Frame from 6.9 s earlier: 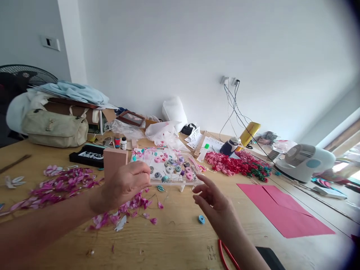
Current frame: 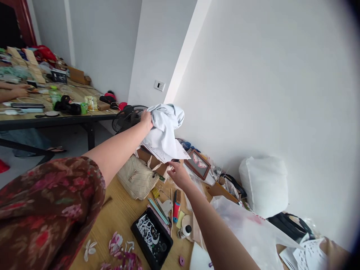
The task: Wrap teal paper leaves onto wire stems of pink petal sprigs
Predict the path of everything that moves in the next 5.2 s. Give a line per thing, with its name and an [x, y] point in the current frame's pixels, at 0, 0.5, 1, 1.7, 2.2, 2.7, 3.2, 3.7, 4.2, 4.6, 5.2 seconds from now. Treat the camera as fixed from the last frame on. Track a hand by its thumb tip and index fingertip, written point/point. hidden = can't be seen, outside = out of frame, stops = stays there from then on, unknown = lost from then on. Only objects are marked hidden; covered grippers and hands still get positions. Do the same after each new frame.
light blue cloth: [165, 124] [162, 113] [157, 100] [161, 109] [161, 108] [161, 109] [174, 139] [179, 126] [180, 123] [180, 123] [170, 132]
white sheet with a few wavy leaf cutouts: hidden hidden hidden hidden hidden hidden hidden [167, 151] [168, 150] [170, 151] [242, 196]
white sheet with many petal and crescent cutouts: [172, 153] [165, 145] [166, 148] [163, 157] [162, 156] [163, 154] [165, 148] [171, 130] [164, 123] [163, 124] hidden
right hand: [168, 170]/[168, 164] [163, 167]/[164, 163] [166, 170]/[166, 167] [173, 187]/[168, 182] [172, 188]/[168, 179] [173, 179]/[169, 172] [179, 146]/[175, 148] [176, 154]/[173, 152] [154, 160]/[158, 160] [164, 162]/[161, 163] [267, 224]/[266, 212]

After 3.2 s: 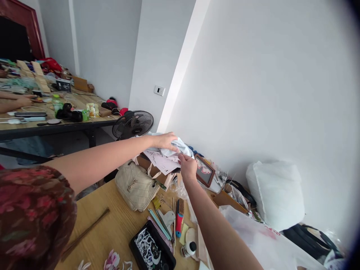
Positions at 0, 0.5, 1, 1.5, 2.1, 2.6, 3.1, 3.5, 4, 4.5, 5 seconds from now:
light blue cloth: [175, 145] [181, 131] [181, 128] [181, 128] [170, 138] [160, 149] stops
white sheet with a few wavy leaf cutouts: hidden [168, 158] [169, 157] [171, 159] [253, 211] outside hidden hidden hidden hidden hidden
white sheet with many petal and crescent cutouts: [165, 156] [172, 136] [164, 129] [163, 130] hidden hidden hidden hidden hidden hidden hidden
left hand: [176, 150]/[177, 144] [168, 131]/[170, 129] [162, 123]/[162, 120] [162, 123]/[160, 121] unknown
right hand: [180, 153]/[176, 155] [177, 161]/[175, 159] [155, 168]/[159, 168] [165, 171]/[162, 172] [286, 247]/[283, 231] unknown

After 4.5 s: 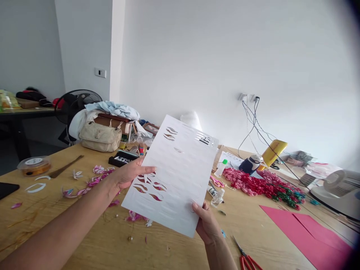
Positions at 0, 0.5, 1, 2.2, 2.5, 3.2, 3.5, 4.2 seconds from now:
white sheet with a few wavy leaf cutouts: [174, 174] [177, 178] [178, 176] [171, 181] [167, 187] [173, 211] [170, 210] [167, 212]
left hand: [157, 169]/[161, 161] [161, 174]/[163, 168] [159, 175]/[160, 170] [155, 168]/[160, 162] [154, 167]/[160, 164] [164, 185]/[170, 180] [158, 170]/[163, 164] [159, 174]/[163, 172]
right hand: [193, 203]/[187, 195] [197, 206]/[192, 196] [199, 204]/[195, 198] [199, 204]/[194, 196] [199, 205]/[192, 195] [209, 205]/[202, 195] [204, 205]/[199, 196] [200, 207]/[195, 196]

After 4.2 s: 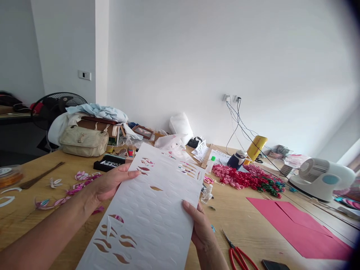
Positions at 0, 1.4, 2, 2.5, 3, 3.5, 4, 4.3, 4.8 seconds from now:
white sheet with a few wavy leaf cutouts: [151, 210] [148, 228] [148, 231] [147, 231] [146, 230] [146, 233] [149, 236] [149, 233] [154, 228]
small white paper leaf: hidden hidden hidden hidden hidden [176, 188] [154, 165] [138, 162] [130, 160]
left hand: [142, 172]/[147, 171] [176, 194]/[178, 193] [173, 195]/[171, 195] [173, 190]/[171, 195] [171, 184]/[172, 188] [172, 189]/[173, 196] [154, 167]/[152, 170] [137, 162]/[133, 164] [129, 168]/[128, 164]

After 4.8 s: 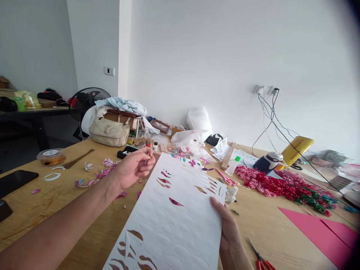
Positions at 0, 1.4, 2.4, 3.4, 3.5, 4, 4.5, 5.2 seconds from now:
white sheet with a few wavy leaf cutouts: [174, 221] [169, 212] [170, 207] [168, 204] [168, 203] [168, 204] [167, 204] [172, 211]
left hand: [152, 160]/[151, 156] [164, 165]/[168, 173] [164, 164]/[166, 169] [162, 161]/[162, 162] [163, 161]/[163, 163] [161, 161]/[161, 161] [162, 163]/[161, 164] [200, 197]/[202, 197]
right hand: [210, 198]/[203, 189] [201, 203]/[196, 196] [203, 201]/[197, 193] [201, 204]/[197, 195] [202, 205]/[196, 195] [205, 201]/[201, 191] [207, 197]/[205, 191] [206, 198]/[206, 195]

